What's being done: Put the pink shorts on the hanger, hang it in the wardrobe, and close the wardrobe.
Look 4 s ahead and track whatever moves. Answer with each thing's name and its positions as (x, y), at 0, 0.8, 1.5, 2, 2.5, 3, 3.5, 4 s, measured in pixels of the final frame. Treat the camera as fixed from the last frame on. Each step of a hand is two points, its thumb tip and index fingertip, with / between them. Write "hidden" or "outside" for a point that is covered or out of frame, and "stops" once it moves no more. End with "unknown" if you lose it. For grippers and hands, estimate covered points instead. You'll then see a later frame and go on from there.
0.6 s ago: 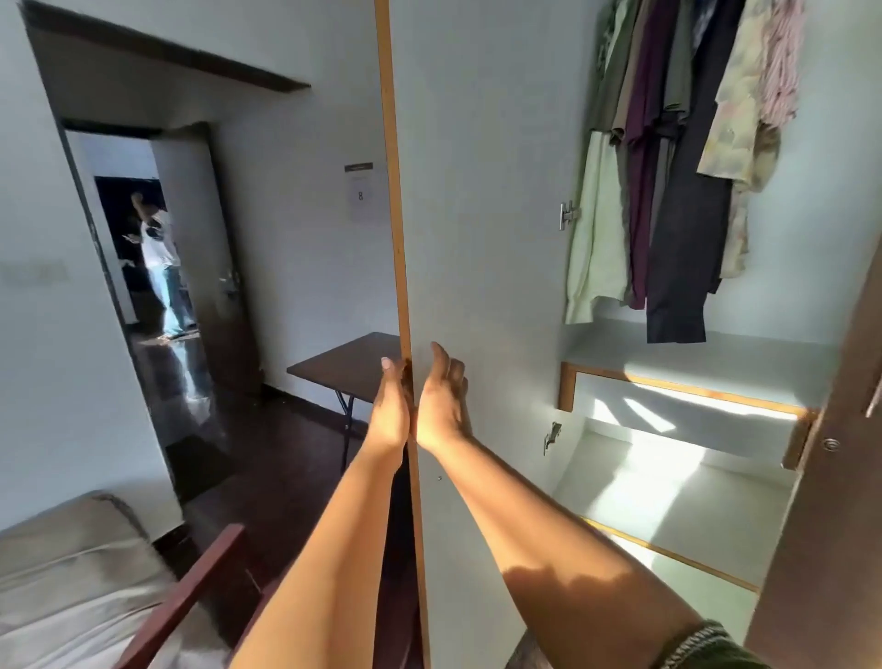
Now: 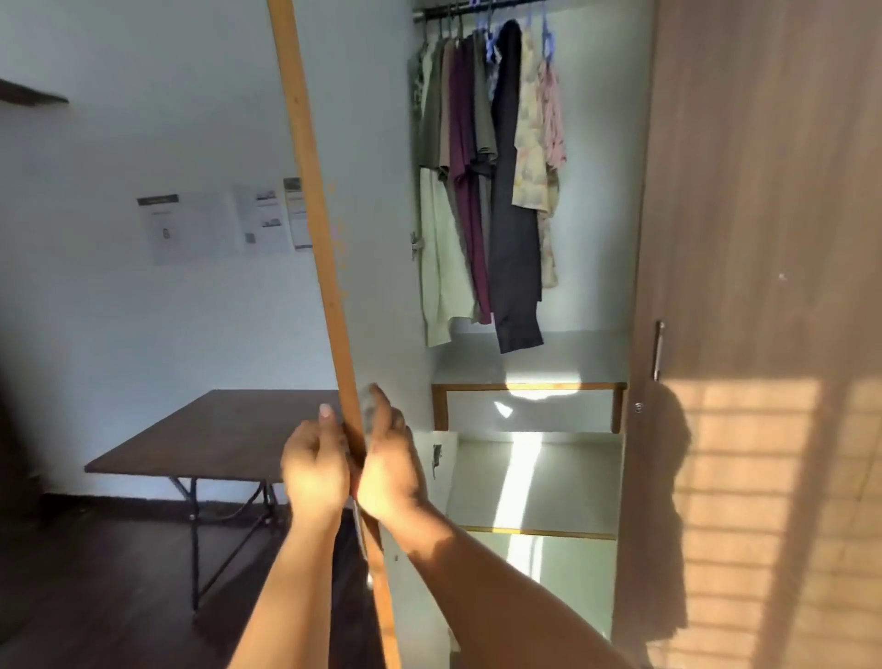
wooden wardrobe door: (379, 317) (510, 313) (500, 304) (500, 312) (497, 309) (498, 313) (498, 313) (520, 424)
left hand: (320, 409)/(341, 447) (606, 419)/(611, 407) (612, 390)/(626, 349) (608, 380)/(619, 336) (608, 377)/(615, 335) (617, 380)/(616, 335) (619, 392)/(610, 344) (584, 428)/(565, 388)
right hand: (347, 435)/(373, 383) (627, 373)/(624, 372) (650, 337)/(663, 322) (656, 339)/(664, 322) (653, 342)/(662, 320) (652, 340)/(667, 315) (644, 366)/(670, 334) (601, 421)/(601, 386)

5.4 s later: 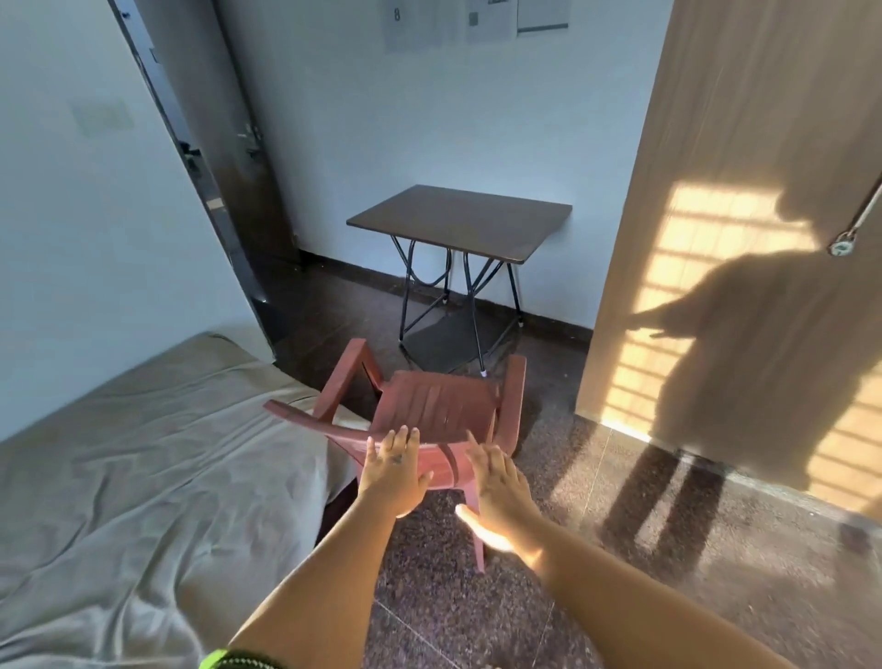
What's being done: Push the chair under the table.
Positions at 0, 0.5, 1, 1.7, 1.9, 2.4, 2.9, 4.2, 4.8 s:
red plastic chair: (430, 430) (397, 417) (391, 393) (415, 316) (416, 302) (415, 276) (383, 252) (357, 268) (351, 269)
left hand: (430, 466)/(414, 423) (364, 462)/(380, 422) (337, 394)/(344, 401) (383, 282)/(380, 273) (394, 248)/(341, 232) (399, 222)/(396, 237) (361, 204)/(360, 213) (322, 269)/(306, 266) (312, 262)/(287, 249)
right hand: (457, 504)/(468, 438) (417, 462)/(409, 428) (447, 408)/(446, 415) (459, 278)/(455, 279) (457, 255)/(454, 253) (448, 233)/(446, 228) (405, 213)/(403, 206) (359, 287)/(361, 290) (324, 285)/(350, 286)

